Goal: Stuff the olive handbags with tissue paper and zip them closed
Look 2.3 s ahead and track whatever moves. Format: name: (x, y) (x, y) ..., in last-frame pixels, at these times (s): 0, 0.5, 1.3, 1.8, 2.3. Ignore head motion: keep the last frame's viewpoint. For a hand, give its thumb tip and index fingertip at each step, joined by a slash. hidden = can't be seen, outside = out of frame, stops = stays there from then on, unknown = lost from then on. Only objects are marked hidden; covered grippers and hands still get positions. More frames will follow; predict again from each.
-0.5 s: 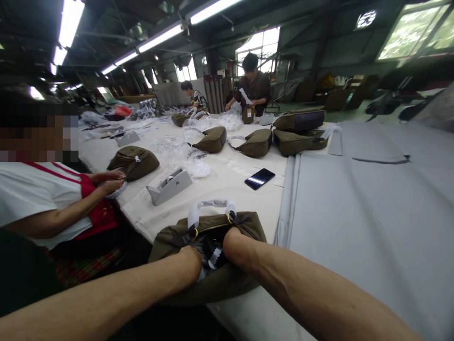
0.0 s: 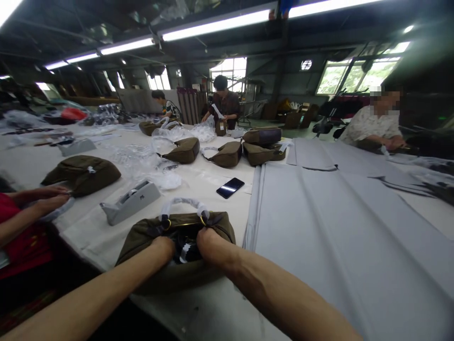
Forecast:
olive handbag with wrapped handle: (179, 252) (175, 252) (169, 252) stops
white tissue paper sheet: (177, 250) (167, 252) (167, 252) hidden hidden
right hand: (177, 246)/(175, 248) (271, 263)/(274, 256) (294, 262)/(289, 265) (356, 257)/(351, 252) (422, 268)/(435, 287)

